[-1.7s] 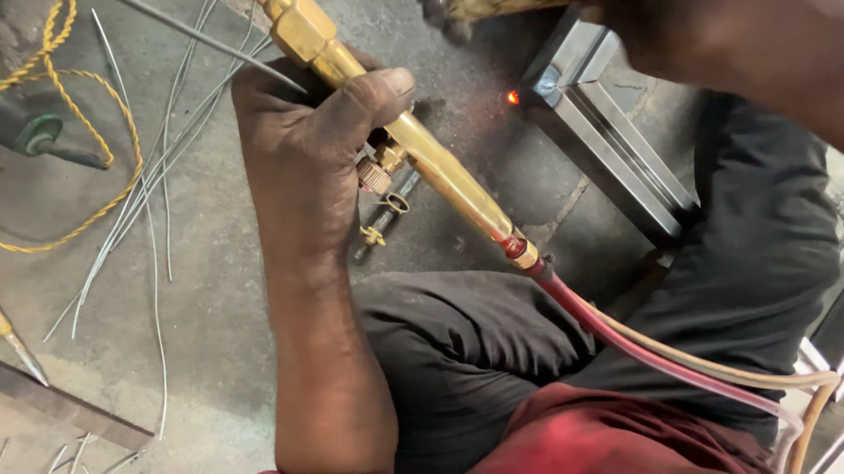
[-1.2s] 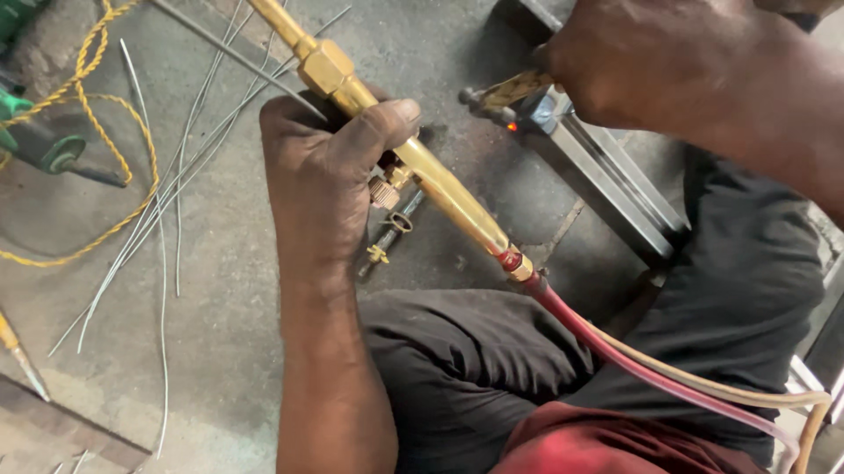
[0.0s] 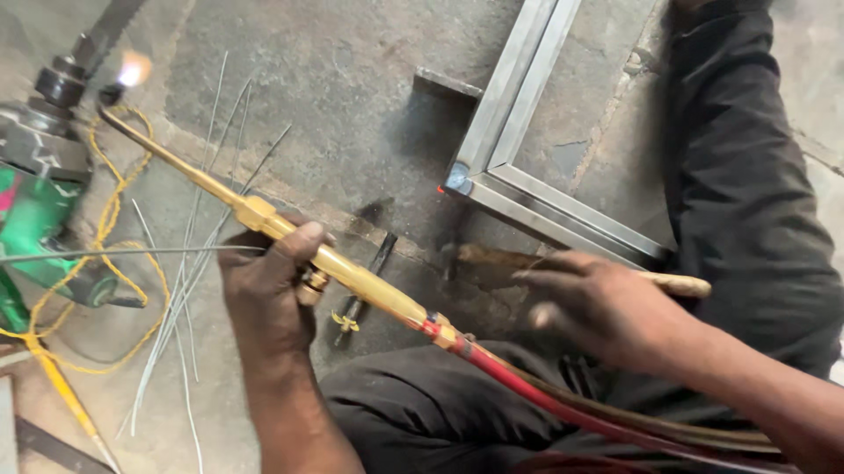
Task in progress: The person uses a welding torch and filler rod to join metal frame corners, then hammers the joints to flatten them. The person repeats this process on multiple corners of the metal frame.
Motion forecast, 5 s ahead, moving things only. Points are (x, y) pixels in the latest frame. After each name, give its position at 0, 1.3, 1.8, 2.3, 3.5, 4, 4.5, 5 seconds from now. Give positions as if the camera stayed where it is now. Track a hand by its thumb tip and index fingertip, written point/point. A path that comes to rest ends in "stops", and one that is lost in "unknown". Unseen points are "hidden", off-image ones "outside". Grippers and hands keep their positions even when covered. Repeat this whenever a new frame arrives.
brass welding torch: (268, 221) outside (701, 363) (399, 288) (384, 238) (453, 244) (552, 254) (509, 257)
steel try square: hidden hidden hidden hidden hidden (773, 416) (770, 426) (678, 333)
metal pipe with yellow string: (365, 292) (371, 257) (237, 265) stops
left hand: (308, 229)/(314, 231) (368, 268)/(336, 249) (507, 330)/(512, 296) (408, 314)/(421, 276) (415, 273)/(431, 263) unknown
right hand: (539, 322)/(518, 273) outside (743, 458)/(719, 414) (567, 196)/(559, 184) (794, 164)/(808, 169) (760, 472)/outside (765, 440)/(764, 419) outside

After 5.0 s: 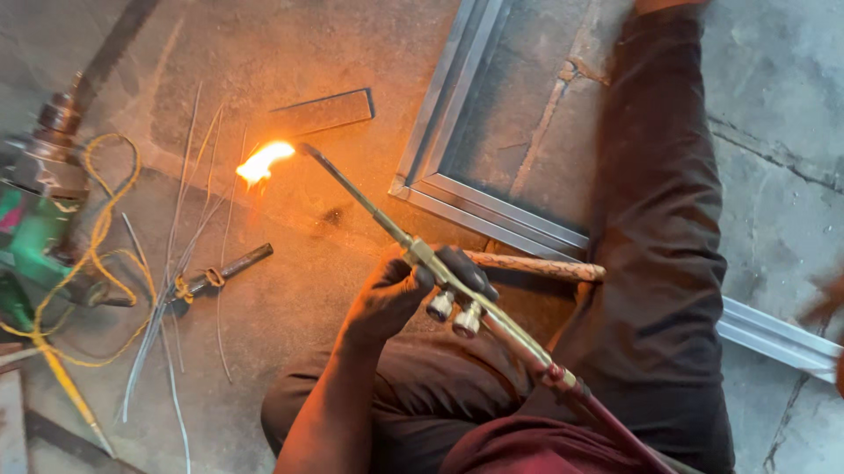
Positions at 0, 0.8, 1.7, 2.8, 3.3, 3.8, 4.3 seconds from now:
brass welding torch: (425, 257) (419, 262) (417, 253) (459, 249) outside outside (825, 205)
steel try square: (634, 328) (459, 168) (456, 164) (469, 174) stops
steel channel frame: (417, 184) (417, 184) (417, 184) (417, 184) (417, 184) (417, 184) (457, 189)
left hand: (420, 273)/(465, 285) (392, 229)/(441, 248) (410, 237)/(448, 248) (443, 252)/(462, 251) (407, 333)/(408, 326) (431, 350)/(425, 334) (607, 155)/(569, 143)
right hand: (779, 276)/(790, 269) (470, 189)/(474, 163) (469, 191)/(473, 162) (497, 335)/(479, 298) outside outside (803, 234)/(821, 245)

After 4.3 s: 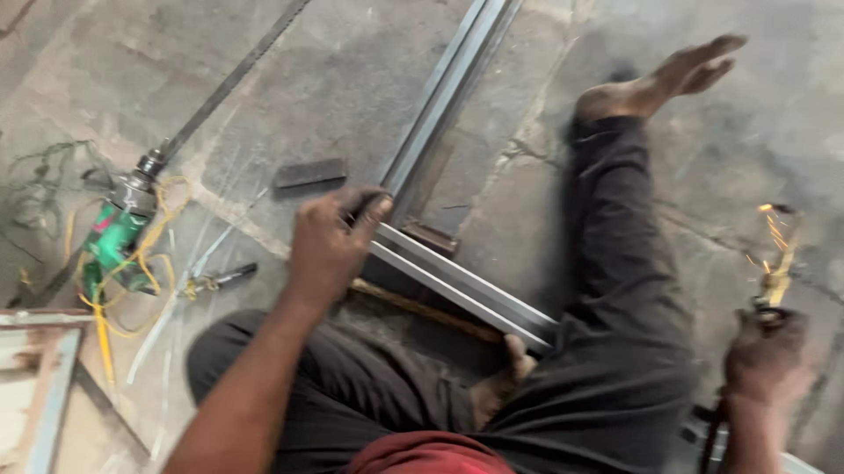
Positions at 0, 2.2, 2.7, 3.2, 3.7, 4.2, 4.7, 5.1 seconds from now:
brass welding torch: (774, 287) hidden hidden (713, 269) stops
steel try square: (417, 228) (417, 228) (417, 228) (417, 228) (396, 205) (368, 176) (468, 255) (472, 256)
dark rectangular metal block: (310, 175) (310, 175) (310, 175) (310, 175) (316, 157) (323, 140) (501, 175) (459, 211)
steel channel frame: (380, 230) (381, 258) (391, 238) (408, 228) (262, 160) (262, 160) (262, 160) (338, 162)
left hand: (390, 200)/(382, 192) (473, 300)/(479, 287) (473, 293)/(475, 288) (465, 296)/(473, 280) (247, 123)/(243, 126) (350, 167)/(347, 177) (474, 248)/(454, 234) (401, 184)/(375, 160)

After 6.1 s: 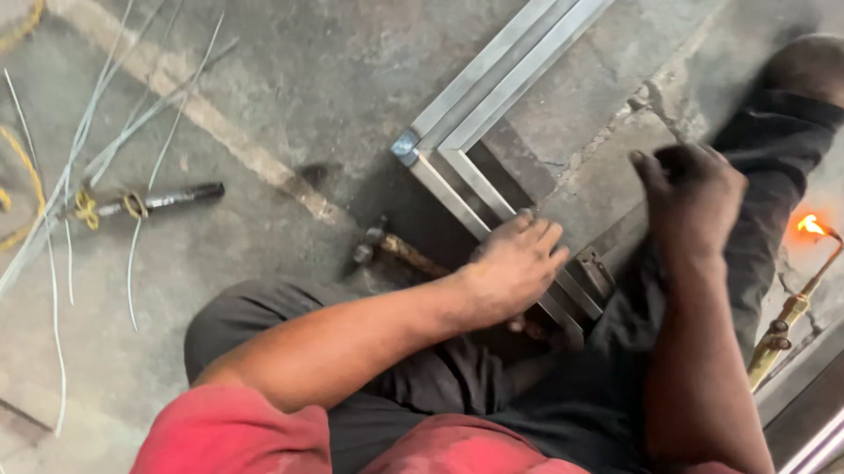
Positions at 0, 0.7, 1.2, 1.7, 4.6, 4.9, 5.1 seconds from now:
wooden-handled hammer: (429, 266) (406, 256) (549, 221) (573, 216) (640, 156) stops
steel channel frame: (429, 149) (428, 153) (427, 147) (431, 151) (417, 177) (420, 168) (432, 165)
left hand: (544, 256)/(556, 237) (543, 298)/(556, 250) (551, 382)/(557, 371) (547, 275)/(568, 259) (545, 293)/(563, 284) (543, 281)/(561, 267) (544, 282)/(551, 269)
right hand: (633, 157)/(653, 156) (488, 332)/(490, 298) (574, 263)/(577, 223) (589, 237)/(592, 203) unknown

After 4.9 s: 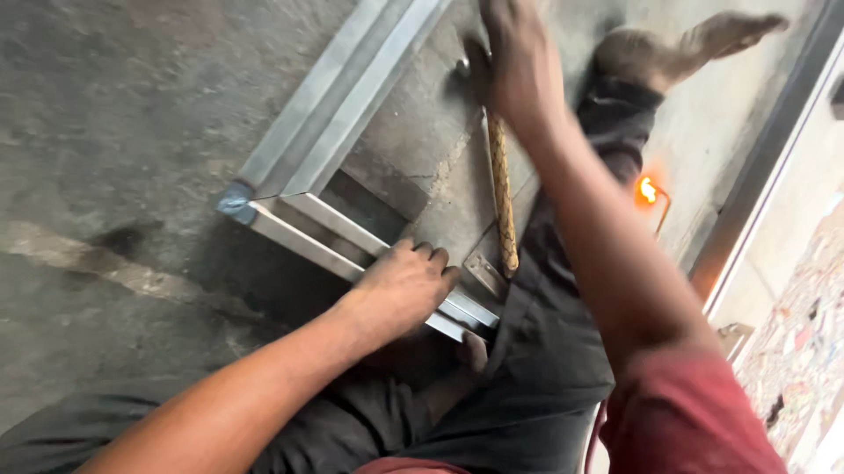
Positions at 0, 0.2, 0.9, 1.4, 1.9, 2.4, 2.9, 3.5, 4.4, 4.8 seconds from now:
wooden-handled hammer: (500, 178) (500, 178) (500, 178) (500, 178) (500, 178) (500, 178) (500, 178) (500, 178) (557, 131) (485, 276)
steel try square: (480, 266) (476, 281) (439, 233) (330, 194) (326, 188) (326, 191) (407, 157) (427, 162) (424, 203) (424, 203)
steel channel frame: (270, 201) (282, 197) (261, 205) (261, 205) (261, 205) (261, 205) (282, 200) stops
left hand: (430, 297)/(444, 278) (428, 300)/(434, 285) (147, 33)/outside outside outside (182, 36)/(140, 19) (295, 175)/(229, 60) (298, 197)/(270, 96) (293, 186)/(264, 126) (298, 199)/(266, 122)

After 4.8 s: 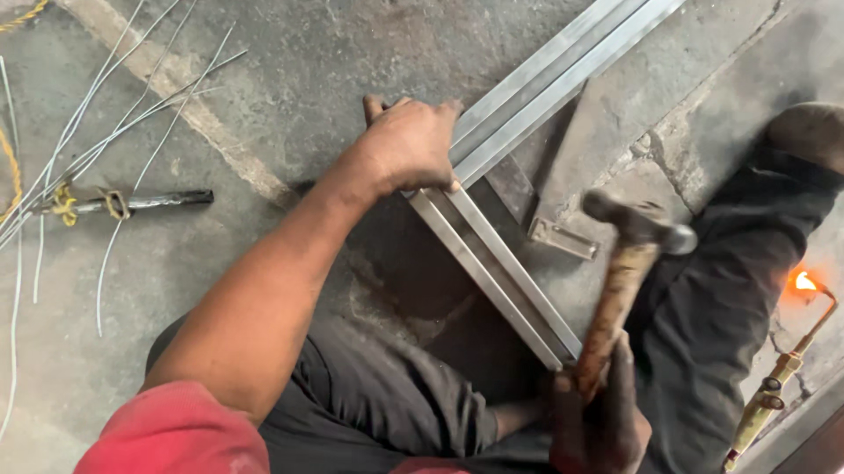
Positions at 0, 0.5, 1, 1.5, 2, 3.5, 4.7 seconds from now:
brass welding torch: (786, 369) (786, 369) (786, 369) (786, 369) (793, 370) (546, 259) (553, 257)
wooden-handled hammer: (616, 300) (640, 326) (590, 273) (630, 338) (622, 306) stops
left hand: (452, 190)/(445, 123) (451, 188)/(444, 121) (440, 68)/outside (591, 371)/(621, 382) (502, 464)/(516, 447) (540, 334)/(584, 304) (536, 332)/(588, 310)
right hand: (564, 377)/(616, 336) (542, 374)/(595, 326) (559, 343)/(593, 301) (611, 347)/(629, 325) (746, 398)/(770, 389) (564, 337)/(581, 318) (567, 333)/(582, 321)

